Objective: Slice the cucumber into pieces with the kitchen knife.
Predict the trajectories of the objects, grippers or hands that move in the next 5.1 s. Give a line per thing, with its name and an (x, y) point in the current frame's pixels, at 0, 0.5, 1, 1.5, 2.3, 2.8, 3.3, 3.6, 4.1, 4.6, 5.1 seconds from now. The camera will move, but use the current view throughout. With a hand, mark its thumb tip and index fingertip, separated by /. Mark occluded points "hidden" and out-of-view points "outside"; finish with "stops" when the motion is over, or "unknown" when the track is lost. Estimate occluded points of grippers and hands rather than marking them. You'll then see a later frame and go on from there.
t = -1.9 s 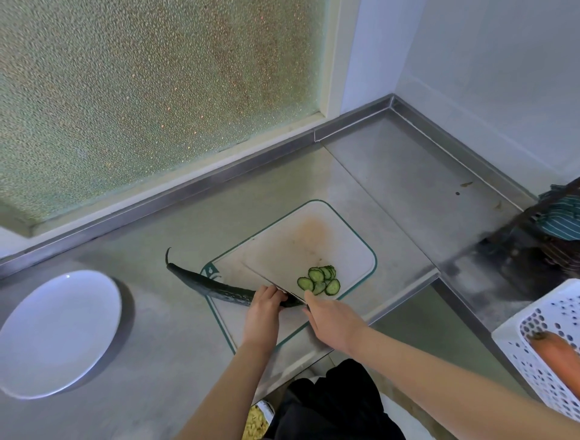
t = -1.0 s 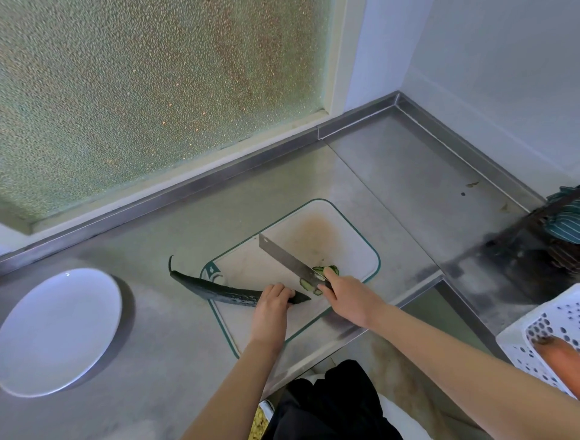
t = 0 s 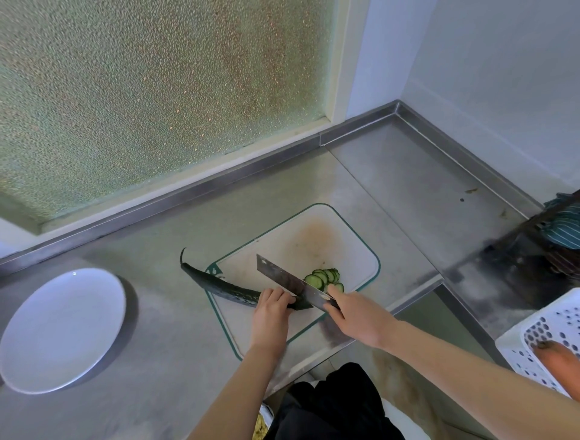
kitchen knife: (294, 283) (289, 286) (276, 281) (290, 262) (289, 284) (278, 283) (280, 280) (294, 267) (289, 285) (290, 294) (282, 293)
long dark green cucumber: (238, 293) (234, 295) (233, 295) (235, 295) (234, 295) (232, 296) (233, 297) (238, 294) (235, 295) (229, 299) (229, 301)
right hand: (323, 301)/(330, 302) (320, 306)/(324, 303) (305, 300)/(309, 297) (313, 281)/(319, 284) (319, 303)/(324, 301) (308, 302)/(312, 299) (308, 297)/(313, 297) (317, 288)/(320, 287) (317, 307)/(324, 307) (318, 315)/(319, 304) (314, 314)/(317, 311)

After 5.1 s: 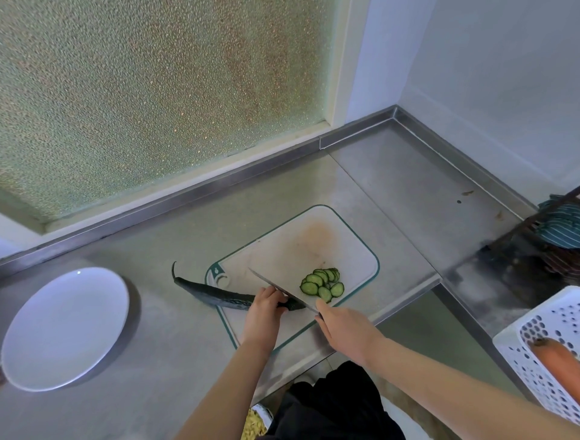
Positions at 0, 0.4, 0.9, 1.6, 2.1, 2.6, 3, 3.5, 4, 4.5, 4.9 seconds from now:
kitchen knife: (285, 291) (273, 287) (282, 272) (288, 291) (279, 291) (275, 287) (279, 271) (284, 284) (284, 291) (278, 290) (270, 289)
left hand: (282, 308)/(287, 298) (282, 313)/(288, 302) (282, 316)/(283, 311) (282, 313)/(285, 304) (282, 319)/(286, 307) (281, 316)/(283, 310) (280, 314)/(283, 306) (274, 310)/(276, 302) stops
right hand: (315, 312)/(318, 309) (305, 304)/(308, 301) (308, 291)/(317, 293) (319, 308)/(326, 309) (310, 308)/(313, 306) (305, 302)/(311, 301) (306, 289)/(314, 291) (314, 303)/(320, 304) (318, 306)/(325, 306) (312, 306)/(314, 304) (302, 303)/(307, 301)

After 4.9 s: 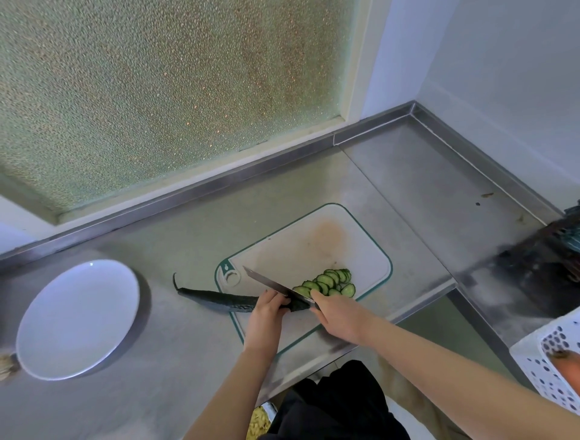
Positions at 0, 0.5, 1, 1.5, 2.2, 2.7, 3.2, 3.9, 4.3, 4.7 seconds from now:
kitchen knife: (280, 288) (294, 272) (290, 283) (290, 286) (284, 288) (281, 286) (276, 285) (281, 281) (284, 285) (282, 288)
right hand: (313, 304)/(317, 302) (320, 292)/(328, 294) (321, 301)/(326, 302) (323, 303)/(328, 302) (318, 304)/(321, 300) (310, 303)/(316, 305) (305, 300)/(311, 298) (313, 297)/(315, 292) (315, 304)/(323, 305) (315, 304)/(318, 303)

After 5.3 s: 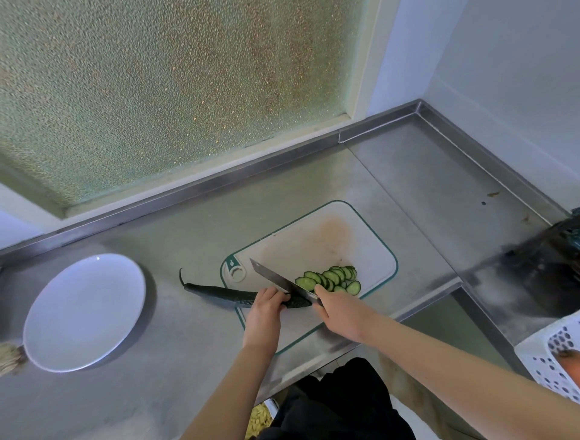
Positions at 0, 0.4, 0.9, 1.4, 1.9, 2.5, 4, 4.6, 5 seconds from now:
kitchen knife: (285, 284) (294, 277) (292, 285) (289, 287) (282, 283) (291, 278) (278, 280) (279, 281) (289, 272)
right hand: (315, 301)/(320, 302) (321, 298)/(325, 297) (323, 303)/(328, 304) (321, 305)/(325, 303) (313, 302)/(316, 296) (318, 296)/(323, 296) (308, 301)/(312, 296) (308, 299)/(310, 293) (312, 291)/(317, 290)

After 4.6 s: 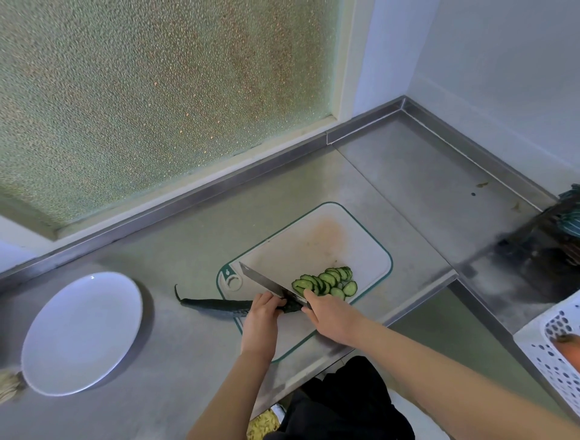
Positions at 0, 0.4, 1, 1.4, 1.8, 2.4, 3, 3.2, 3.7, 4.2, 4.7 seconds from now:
kitchen knife: (275, 287) (284, 277) (284, 286) (280, 288) (270, 286) (275, 289) (292, 267) (291, 277) (299, 277) (287, 292) (284, 293)
left hand: (277, 314)/(285, 304) (276, 314)/(284, 306) (276, 312)/(283, 302) (278, 313)/(287, 303) (278, 315)/(286, 303) (277, 313)/(285, 302) (277, 310)/(282, 303) (277, 304)/(282, 294) (267, 312)/(276, 300) (266, 320)/(274, 310) (264, 324)/(275, 312)
right hand: (304, 303)/(307, 296) (308, 295)/(313, 293) (312, 303)/(316, 301) (311, 303)/(312, 299) (300, 301)/(304, 299) (303, 305)/(307, 302) (315, 288)/(325, 293) (317, 300)/(327, 303) (322, 295)/(335, 306) (319, 312)/(328, 312) (317, 312)/(321, 314)

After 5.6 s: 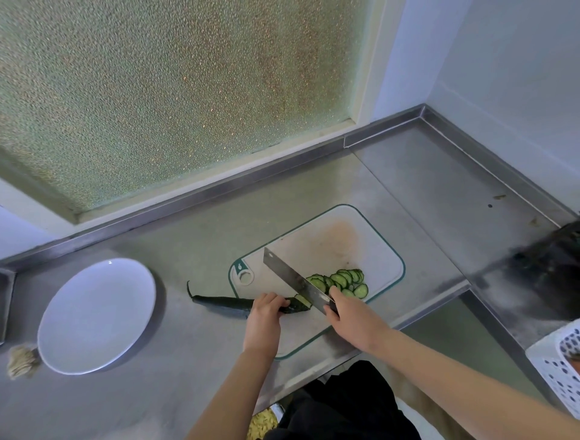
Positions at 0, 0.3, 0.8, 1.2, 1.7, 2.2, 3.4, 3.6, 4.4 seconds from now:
kitchen knife: (298, 282) (295, 288) (290, 289) (279, 284) (280, 281) (293, 277) (277, 285) (276, 284) (290, 280)
right hand: (324, 305)/(331, 307) (323, 311)/(330, 312) (321, 308)/(322, 306) (308, 302)/(311, 299) (309, 301)/(312, 299) (317, 296)/(320, 295) (312, 304)/(314, 302) (308, 302)/(310, 303) (316, 297)/(321, 294)

